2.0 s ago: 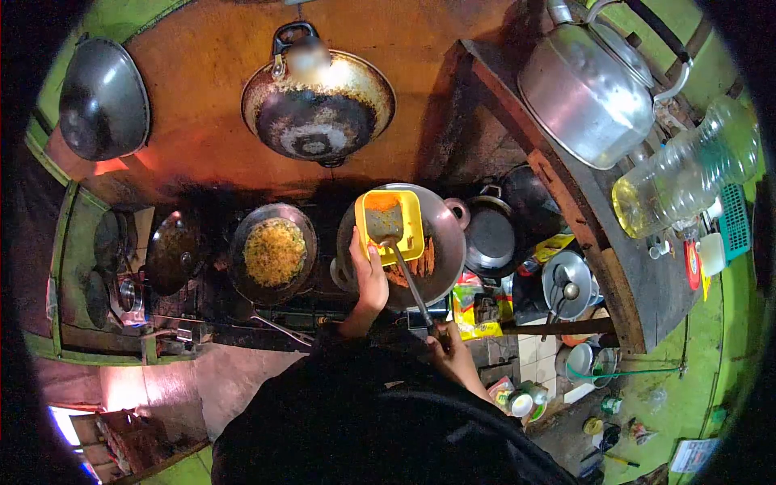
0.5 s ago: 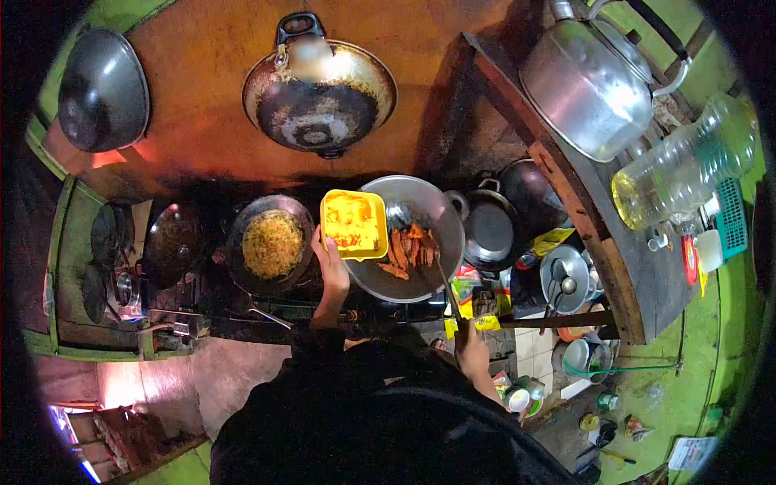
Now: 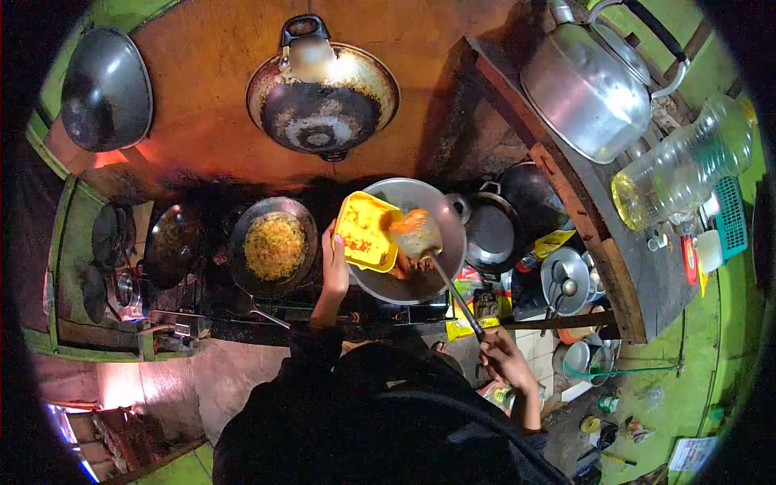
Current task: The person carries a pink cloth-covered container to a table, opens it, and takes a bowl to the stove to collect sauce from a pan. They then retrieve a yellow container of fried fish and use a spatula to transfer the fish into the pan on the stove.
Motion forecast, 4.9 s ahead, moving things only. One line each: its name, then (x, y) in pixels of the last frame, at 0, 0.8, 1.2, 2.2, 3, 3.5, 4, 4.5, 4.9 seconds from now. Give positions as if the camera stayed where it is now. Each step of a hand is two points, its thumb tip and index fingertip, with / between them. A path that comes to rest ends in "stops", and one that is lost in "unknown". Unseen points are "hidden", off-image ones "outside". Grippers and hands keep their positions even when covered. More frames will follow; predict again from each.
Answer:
yellow square plastic container: (367, 232) (381, 230) (389, 233) (324, 330) outside outside hidden outside outside
long metal spatula with wooden handle: (451, 289) (427, 293) (417, 286) (429, 264) hidden hidden hidden hidden hidden
left hand: (335, 234)/(334, 221) (352, 218)/(358, 208) (349, 220)/(362, 211) (293, 355)/(301, 333) outside outside unknown
right hand: (485, 346)/(485, 338) (474, 345)/(473, 339) (463, 338)/(460, 328) (444, 297)/(446, 280) (344, 484)/(334, 483) outside unknown

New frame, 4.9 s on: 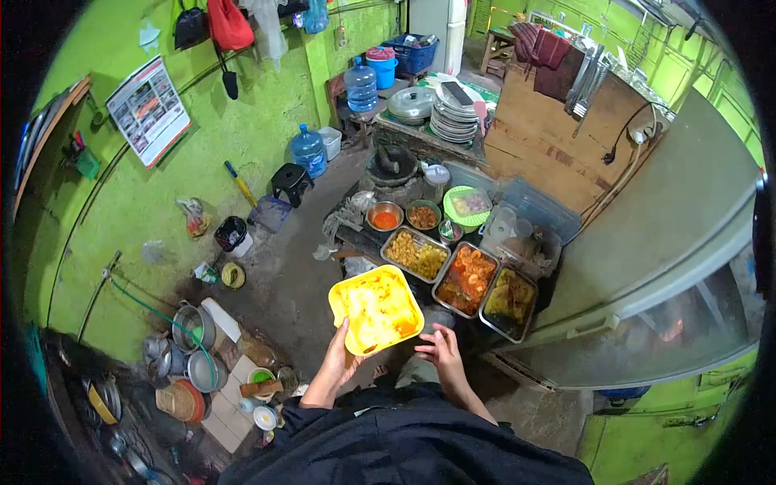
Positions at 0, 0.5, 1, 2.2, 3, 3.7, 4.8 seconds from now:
yellow square plastic container: (376, 310) (340, 228) (333, 202) hidden (326, 175) (362, 162) (398, 140)
clear plastic pitcher with white lid: (436, 179) (436, 179) (439, 190) (364, 179) (338, 181) (385, 161) (437, 150)
left hand: (342, 321)/(360, 316) (316, 232)/(333, 231) (307, 203)/(323, 205) unknown
right hand: (435, 335)/(432, 327) (440, 202)/(444, 206) (430, 200)/(435, 199) (370, 195)/(375, 191) (339, 199)/(350, 198) (396, 177)/(405, 177) (449, 162)/(456, 163)

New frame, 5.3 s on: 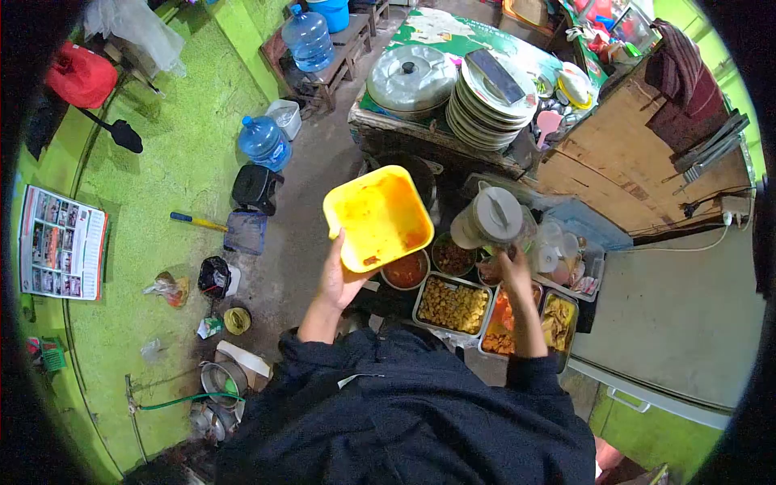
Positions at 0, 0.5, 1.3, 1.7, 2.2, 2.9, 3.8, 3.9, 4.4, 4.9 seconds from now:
yellow square plastic container: (378, 218) (317, 265) (376, 281) (425, 361) outside outside outside outside outside outside
clear plastic pitcher with white lid: (489, 218) (462, 203) (468, 211) (468, 211) (468, 211) hidden hidden hidden hidden hidden
left hand: (340, 231)/(365, 221) (285, 285)/(306, 269) (338, 276)/(362, 276) (410, 340)/(421, 343) outside outside outside outside outside outside
right hand: (499, 248)/(505, 237) (462, 224)/(473, 217) (435, 332)/(450, 324) (364, 440)/(367, 439) (287, 453)/(287, 452) outside outside outside outside outside

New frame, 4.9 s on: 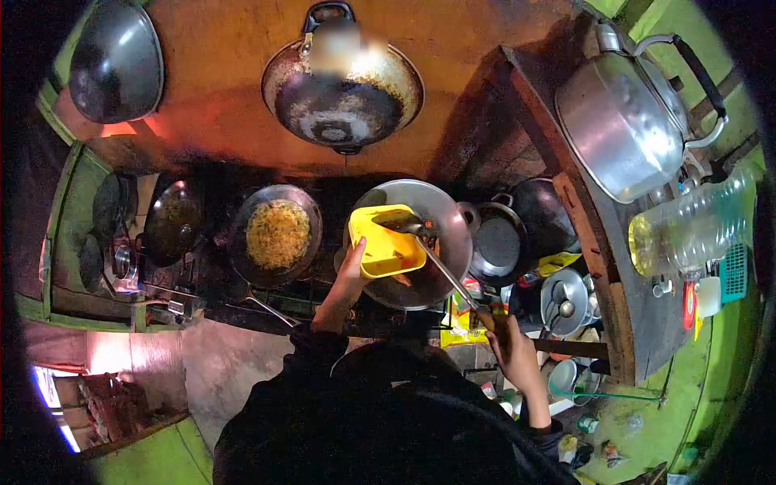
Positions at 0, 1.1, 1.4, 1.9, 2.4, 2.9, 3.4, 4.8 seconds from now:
long metal spatula with wooden handle: (446, 273) (438, 298) (441, 312) (429, 320) (448, 329) (447, 342) (446, 337) (457, 294)
left hand: (360, 239)/(373, 234) (354, 239)/(356, 229) (355, 235)/(358, 224) (367, 237)/(361, 226) (372, 240)/(367, 226) (359, 236)/(373, 227) (358, 235)/(364, 224) (352, 225)/(365, 220)
right hand: (492, 339)/(504, 325) (474, 348)/(484, 328) (490, 341)/(484, 323) (444, 351)/(454, 329) (462, 361)/(475, 336) (467, 341)/(467, 331) (468, 352)/(463, 345) (510, 310)/(506, 297)

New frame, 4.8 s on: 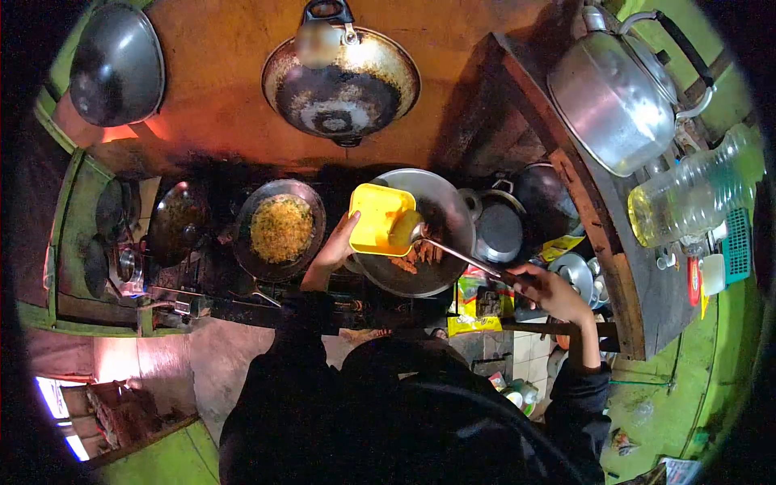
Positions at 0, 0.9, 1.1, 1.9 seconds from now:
long metal spatula with wooden handle: (462, 257) (443, 278) (452, 275) (425, 281)
left hand: (356, 212)/(368, 207) (370, 209)/(364, 204) (375, 210)/(364, 202) (374, 222)/(366, 211)
right hand: (516, 287)/(512, 276) (480, 309)/(469, 310) (483, 311)/(475, 311) (446, 333)/(444, 326)

